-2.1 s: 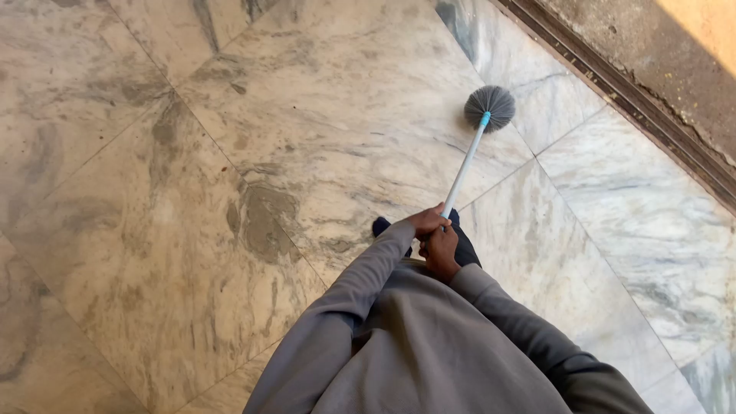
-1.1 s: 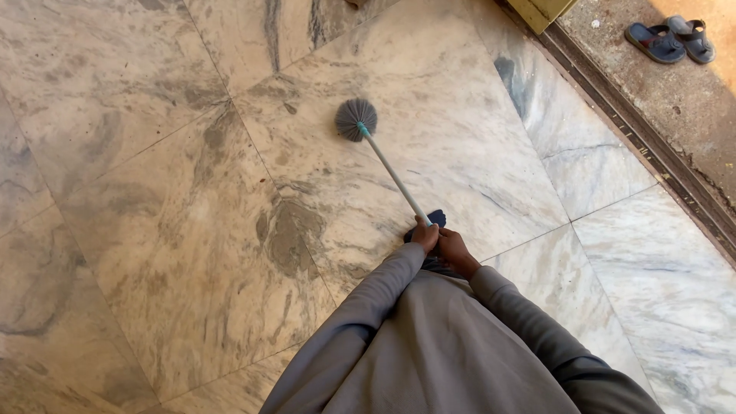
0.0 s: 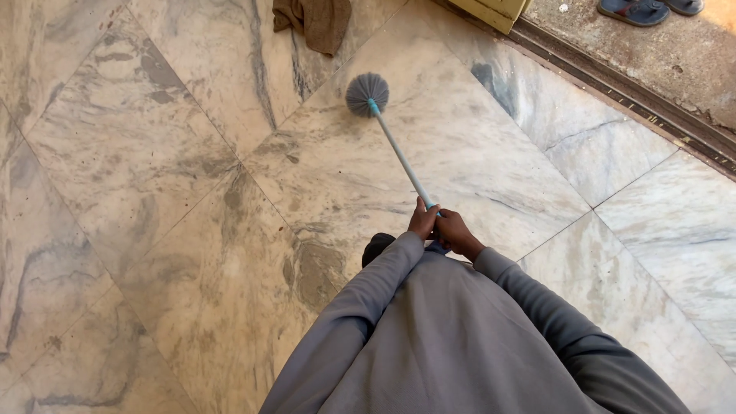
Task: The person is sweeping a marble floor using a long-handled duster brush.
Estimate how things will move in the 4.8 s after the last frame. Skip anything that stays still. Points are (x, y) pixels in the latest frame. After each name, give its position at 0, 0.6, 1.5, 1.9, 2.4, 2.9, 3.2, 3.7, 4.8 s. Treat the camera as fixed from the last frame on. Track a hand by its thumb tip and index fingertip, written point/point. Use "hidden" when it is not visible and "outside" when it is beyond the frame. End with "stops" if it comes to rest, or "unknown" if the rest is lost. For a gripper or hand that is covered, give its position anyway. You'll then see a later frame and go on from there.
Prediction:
long-handled duster with round grey bristles: (393, 144) (413, 145) (368, 71) (407, 66) (521, 31) outside outside outside (571, 41)
left hand: (438, 205)/(420, 196) (464, 208)/(435, 196) (418, 128)/(396, 120) (463, 111)/(452, 125) (546, 100)/(529, 119) outside/(442, 0) outside (523, 50)/(512, 59) (559, 111)/(549, 116)
right hand: (433, 215)/(428, 220) (455, 208)/(449, 216) (400, 127)/(410, 120) (459, 95)/(458, 99) (535, 73)/(542, 80) outside outside outside/(530, 1) (575, 75)/(581, 81)

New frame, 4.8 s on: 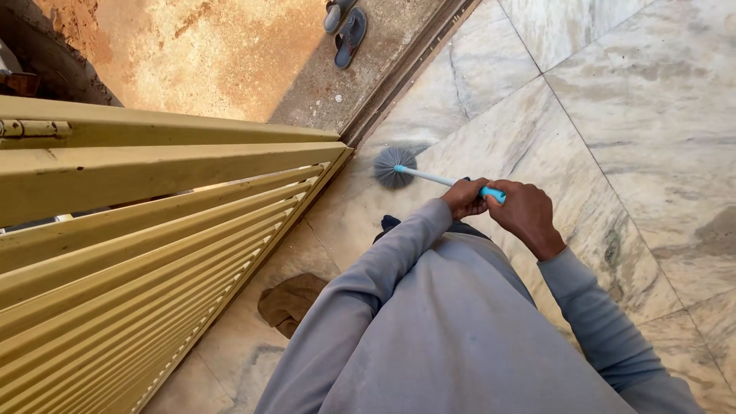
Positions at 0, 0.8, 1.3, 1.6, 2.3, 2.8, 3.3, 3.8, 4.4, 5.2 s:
long-handled duster with round grey bristles: (431, 177) (451, 160) (457, 76) (449, 66) (495, 50) (573, 65) (555, 142) (558, 86) (557, 58) (584, 93)
left hand: (488, 180)/(491, 189) (489, 180)/(490, 192) (485, 125)/(477, 138) (478, 126)/(467, 138) (535, 83)/(530, 95) (560, 119)/(553, 122) (493, 174)/(499, 178) (504, 137)/(510, 137) (509, 110)/(513, 110) (520, 125)/(527, 127)
right hand: (485, 202)/(487, 191) (480, 184)/(482, 177) (454, 120)/(463, 116) (443, 107)/(457, 104) (523, 78)/(534, 76) (604, 120)/(609, 128) (525, 137)/(523, 155) (541, 112)/(542, 124) (539, 102)/(541, 112) (548, 106)/(547, 123)

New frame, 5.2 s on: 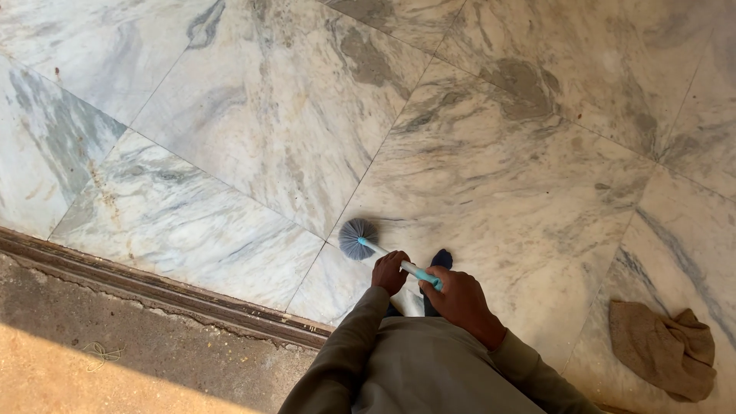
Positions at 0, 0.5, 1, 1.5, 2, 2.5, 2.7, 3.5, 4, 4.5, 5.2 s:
long-handled duster with round grey bristles: (381, 251) (400, 217) (322, 225) (378, 182) (310, 203) (273, 218) (315, 174) (266, 202) (296, 150) (293, 135) (213, 169)
left hand: (408, 269)/(407, 263) (432, 235)/(427, 227) (368, 240)/(355, 223) (415, 210)/(413, 206) (357, 209)/(354, 204) (324, 218)/(318, 221) (358, 199)/(355, 194) (311, 216)/(299, 207) (326, 175)/(324, 172) (337, 151)/(331, 150) (259, 181)/(257, 178)
right hand: (421, 285)/(425, 275) (450, 216)/(451, 213) (379, 223)/(377, 216) (406, 201)/(416, 197) (354, 186)/(359, 185) (321, 195)/(327, 192) (336, 186)/(345, 177) (313, 195)/(313, 192) (306, 126)/(313, 128) (329, 97)/(332, 106) (234, 127)/(243, 135)

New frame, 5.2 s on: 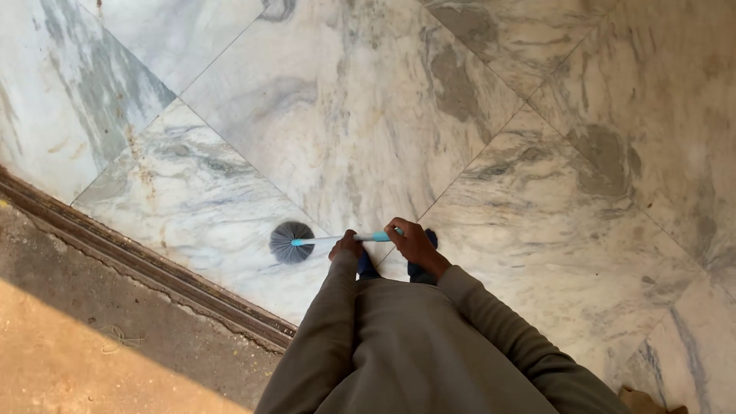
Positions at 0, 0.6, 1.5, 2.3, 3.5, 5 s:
long-handled duster with round grey bristles: (329, 239) (367, 213) (302, 230) (355, 179) (334, 143) (300, 136)
left hand: (361, 244)/(356, 236) (387, 227)/(383, 218) (338, 230)/(328, 221) (384, 195)/(377, 187) (355, 167)/(351, 160) (343, 156)/(336, 150)
right hand: (385, 229)/(388, 234) (398, 226)/(407, 230) (352, 229)/(353, 227) (396, 176)/(397, 181) (365, 131)/(370, 131) (325, 121)/(332, 129)

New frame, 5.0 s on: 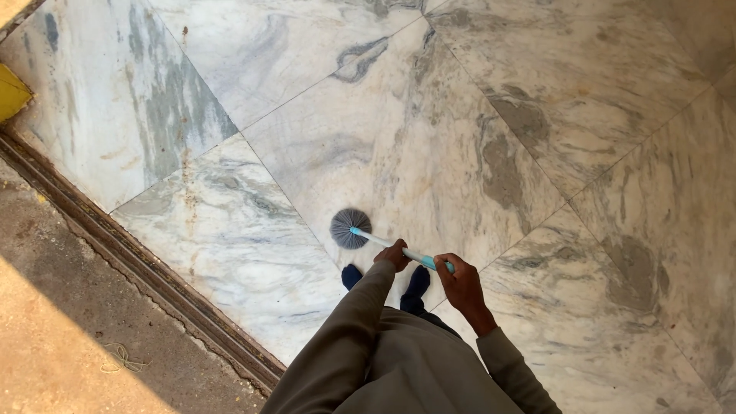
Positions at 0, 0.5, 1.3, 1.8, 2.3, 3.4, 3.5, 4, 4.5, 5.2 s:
long-handled duster with round grey bristles: (385, 243) (317, 250) (341, 230) (318, 232) (380, 212) (302, 200) (318, 192) (299, 187) (258, 181) (353, 90)
left hand: (412, 257)/(404, 248) (350, 247)/(342, 241) (367, 246)/(349, 232) (366, 236)/(334, 217) (417, 222)/(408, 215) (340, 203)/(336, 197) (357, 201)/(353, 195) (348, 191)/(347, 185) (310, 193)/(282, 179) (383, 126)/(385, 121)
right hand: (435, 259)/(435, 262) (347, 252)/(353, 254) (409, 202)/(403, 207) (377, 206)/(381, 217) (439, 209)/(442, 215) (345, 192)/(350, 190) (355, 205)/(361, 201) (351, 169)/(351, 172) (317, 133)/(315, 141) (369, 101)/(373, 103)

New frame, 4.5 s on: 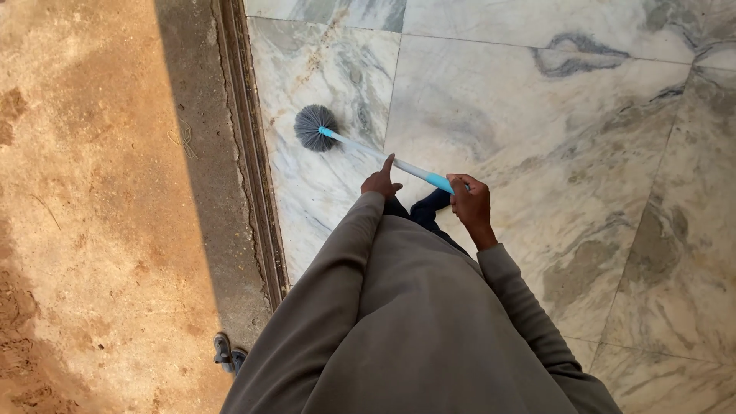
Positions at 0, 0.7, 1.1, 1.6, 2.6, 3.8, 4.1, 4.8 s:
long-handled duster with round grey bristles: (370, 153) (526, 152) (490, 98) (368, 71) (547, 40) outside outside outside
left hand: (401, 187)/(391, 153) (516, 199)/(523, 195) (530, 146)/(526, 139) (423, 101)/(419, 95) (549, 100)/(547, 92) (583, 50)/(585, 39) (582, 25)/(586, 18) outside
right hand: (452, 177)/(444, 178) (526, 198)/(528, 198) (561, 116)/(551, 122) (440, 61)/(435, 71) (596, 57)/(591, 63) outside outside outside

